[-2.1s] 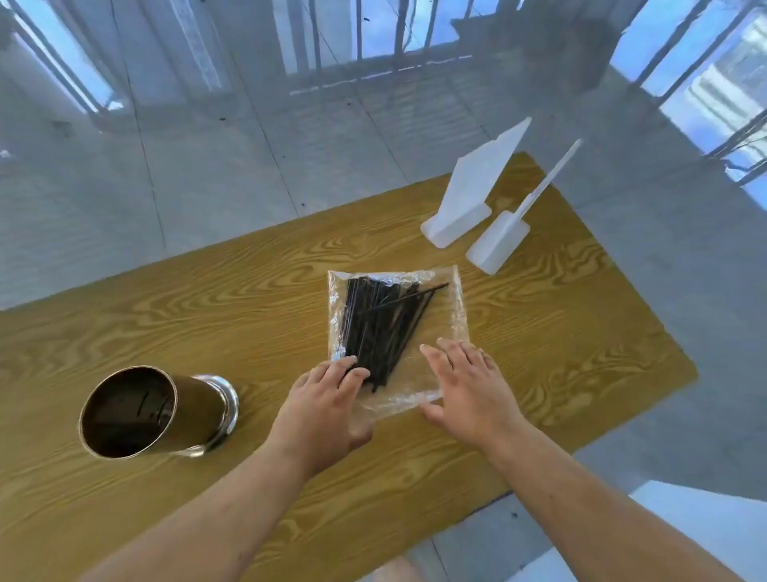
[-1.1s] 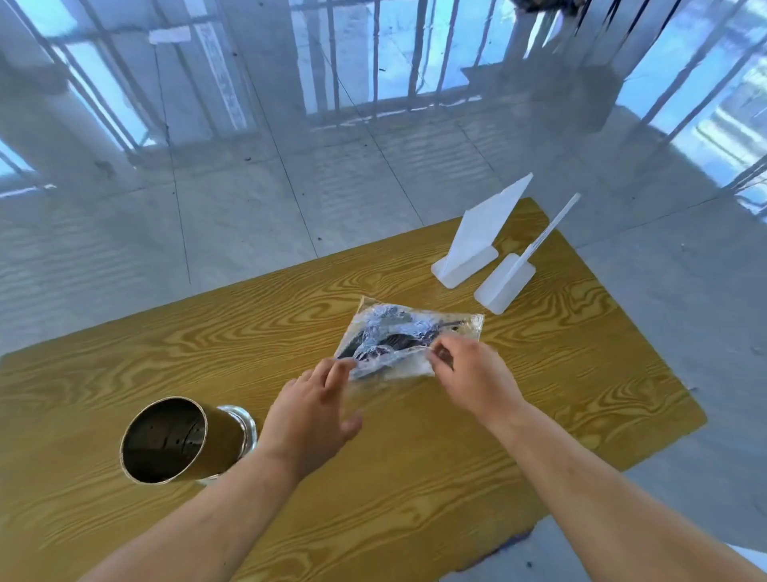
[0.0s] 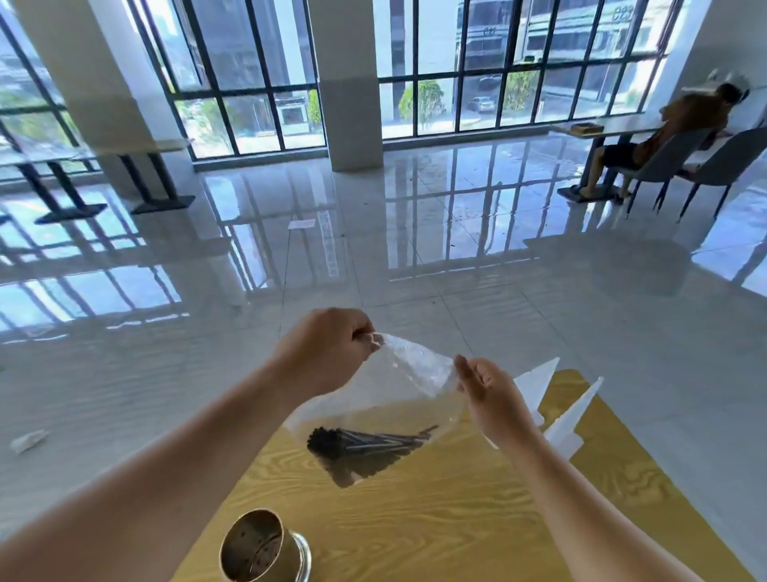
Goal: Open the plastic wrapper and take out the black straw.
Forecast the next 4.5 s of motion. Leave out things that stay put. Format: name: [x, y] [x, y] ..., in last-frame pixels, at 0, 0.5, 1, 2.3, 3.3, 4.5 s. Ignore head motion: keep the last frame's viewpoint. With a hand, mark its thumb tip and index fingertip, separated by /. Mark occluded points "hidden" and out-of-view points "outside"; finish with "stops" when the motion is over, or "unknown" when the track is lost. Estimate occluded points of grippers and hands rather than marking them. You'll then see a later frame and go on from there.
clear plastic bag: [381, 408] [324, 376] [311, 345] [234, 216] [268, 205] [153, 205]
bunch of black straws: [360, 449] [349, 440] [342, 400] [320, 281] [341, 280] [276, 291]
left hand: [373, 337]/[370, 349] [272, 274]/[282, 294] [169, 329]/[145, 313] [18, 207]/[10, 209] [24, 186]/[3, 179] [82, 98]/[191, 91]
right hand: [458, 356]/[458, 382] [391, 392]/[360, 422] [358, 371]/[362, 358] [396, 150]/[369, 152] [405, 136]/[378, 139] [322, 110]/[294, 115]

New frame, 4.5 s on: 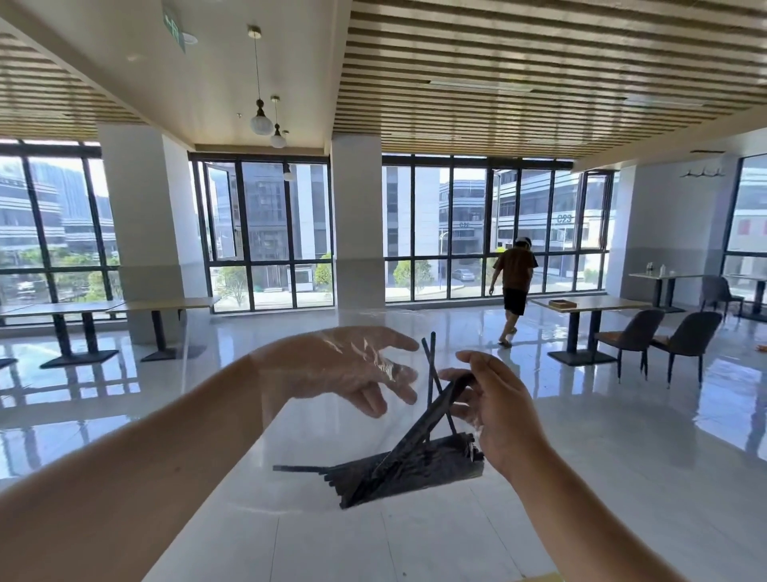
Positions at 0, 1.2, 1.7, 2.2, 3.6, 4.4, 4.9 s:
clear plastic bag: [348, 402] [360, 418] [338, 443] [348, 436] [419, 355] [405, 391] [401, 501]
bunch of black straws: [407, 466] [421, 448] [390, 462] [390, 462] [420, 435] [390, 502] [433, 576]
left hand: [404, 372]/[416, 352] [380, 433]/[386, 420] [393, 422]/[403, 426] [411, 426]/[403, 436] [347, 405]/[336, 290] [361, 317]/[340, 327] [299, 464]/[292, 476]
right hand: [470, 356]/[454, 358] [494, 358]/[477, 357] [471, 356]/[452, 355] [476, 356]/[457, 355] [494, 396]/[488, 392] [459, 462]/[451, 457] [507, 482]/[490, 483]

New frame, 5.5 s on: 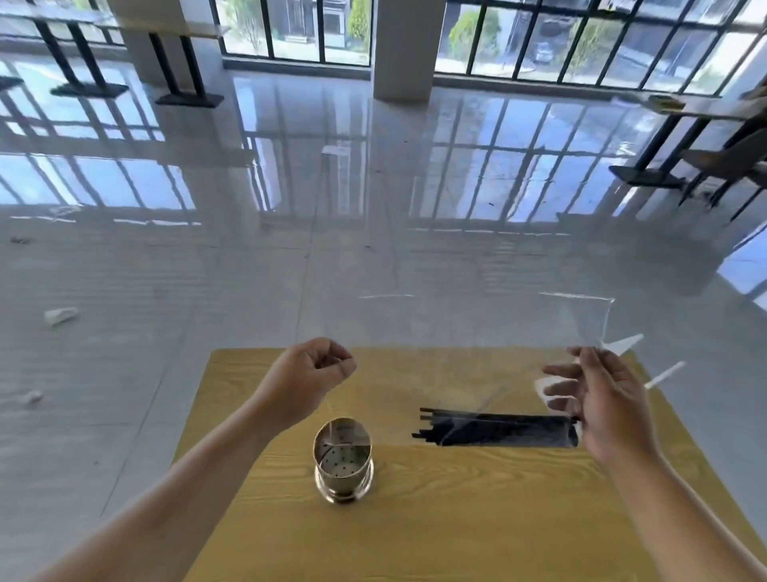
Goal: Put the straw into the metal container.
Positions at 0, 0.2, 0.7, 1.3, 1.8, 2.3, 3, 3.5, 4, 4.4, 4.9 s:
clear plastic bag: [467, 366] [457, 374] [396, 354] [361, 341] [427, 338] [532, 294] [432, 226] [417, 203] [422, 255] [399, 292] [417, 336]
bunch of black straws: [499, 430] [496, 434] [444, 410] [346, 432] stops
left hand: [352, 367]/[349, 369] [348, 388]/[347, 388] [321, 408]/[322, 410] [311, 420]/[308, 414] [328, 376]/[328, 369] [400, 328]/[369, 302] [373, 220]/[381, 200] [388, 165]/[412, 152] [338, 155]/[353, 143] [292, 178]/[315, 153] [305, 171]/[333, 233]
right hand: [587, 349]/[569, 353] [572, 349]/[554, 355] [474, 309]/[463, 319] [401, 273]/[393, 287] [532, 271]/[517, 283] [672, 293]/[651, 294] [535, 292]/[536, 290] [515, 252]/[547, 211] [515, 214]/[516, 207] [517, 218]/[509, 193] [522, 262]/[531, 272]

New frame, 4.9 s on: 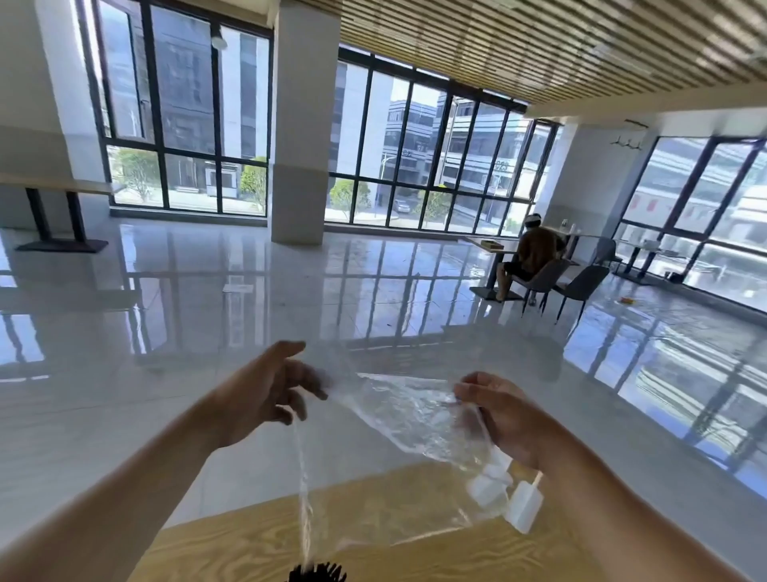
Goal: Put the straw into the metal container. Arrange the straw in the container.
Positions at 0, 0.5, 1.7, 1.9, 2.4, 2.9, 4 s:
clear plastic bag: [395, 456] [466, 469] [455, 549] [447, 558] outside outside [455, 580]
bunch of black straws: [318, 574] [318, 574] [318, 574] [318, 574] [318, 574] [318, 574] outside
left hand: [302, 350]/[325, 391] [392, 422]/[403, 419] [449, 555]/[423, 524] [441, 547]/[426, 519] [434, 572]/[419, 547] [435, 563]/[419, 533] outside/[277, 576]
right hand: [449, 392]/[454, 397] [514, 437]/[520, 432] [459, 545]/[450, 517] [442, 546]/[436, 515] [440, 569]/[434, 539] [439, 560]/[434, 529] outside/[334, 563]

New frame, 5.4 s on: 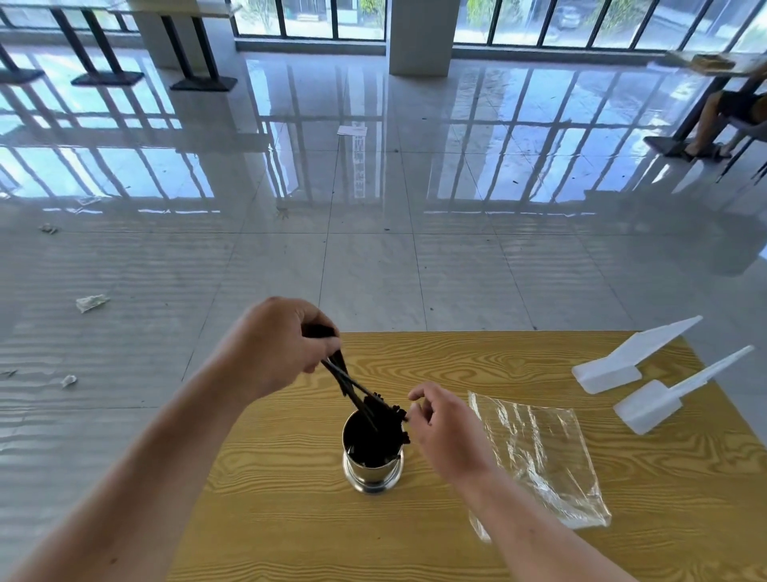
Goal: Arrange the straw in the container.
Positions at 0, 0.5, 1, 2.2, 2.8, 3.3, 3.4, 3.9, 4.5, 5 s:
bunch of black straws: [357, 394] [381, 359] [394, 375] [376, 427] [368, 414] [347, 350] [350, 335] [402, 367] [375, 436] [381, 430]
left hand: [336, 344]/[332, 344] [347, 347]/[346, 343] [356, 401]/[359, 395] [373, 408]/[376, 408] [363, 375]/[363, 373] [338, 328]/[336, 330] [337, 317]/[338, 319] [356, 382]/[355, 378] [362, 424]/[349, 401] [396, 441]/[389, 422]
right hand: [412, 403]/[407, 401] [407, 344]/[378, 362] [404, 347]/[405, 353] [388, 410]/[389, 396] [397, 398]/[393, 392] [413, 379]/[416, 406] [401, 379]/[396, 416] [421, 335]/[406, 349] [379, 397]/[383, 389] [393, 419]/[382, 432]

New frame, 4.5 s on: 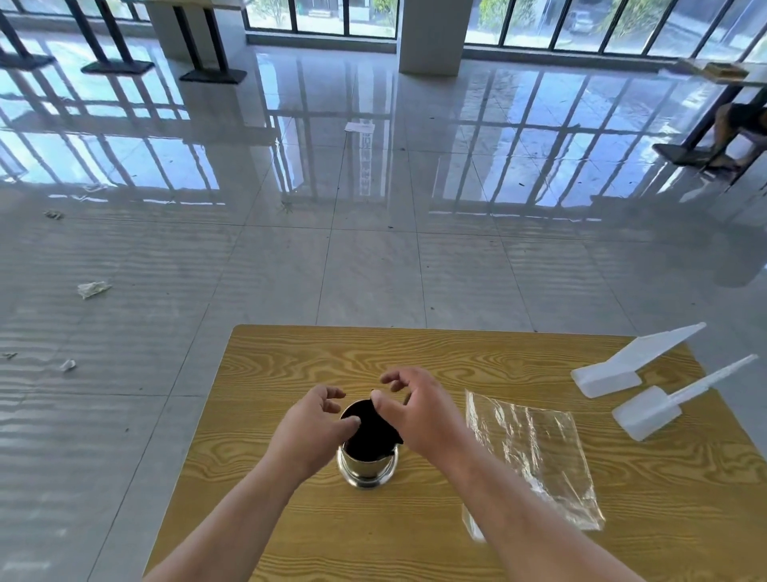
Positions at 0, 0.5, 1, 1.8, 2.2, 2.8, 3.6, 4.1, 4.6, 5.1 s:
bunch of black straws: [369, 430] [376, 424] [381, 429] [377, 387] [388, 313] [411, 353] [373, 429] [374, 422] [376, 424] [355, 331]
left hand: [357, 417]/[345, 394] [390, 436]/[384, 417] [384, 405]/[383, 406] [374, 342]/[372, 343] [366, 293]/[368, 282] [355, 364]/[360, 356] [384, 467]/[368, 422] [378, 438]/[377, 430] [368, 403]/[371, 403] [327, 314]/[333, 305]
right hand: [374, 391]/[379, 383] [388, 414]/[377, 426] [399, 409]/[391, 413] [417, 384]/[415, 401] [416, 347]/[383, 383] [429, 320]/[423, 328] [395, 402]/[397, 395] [390, 434]/[390, 432] [405, 405]/[403, 401] [432, 396]/[420, 395]

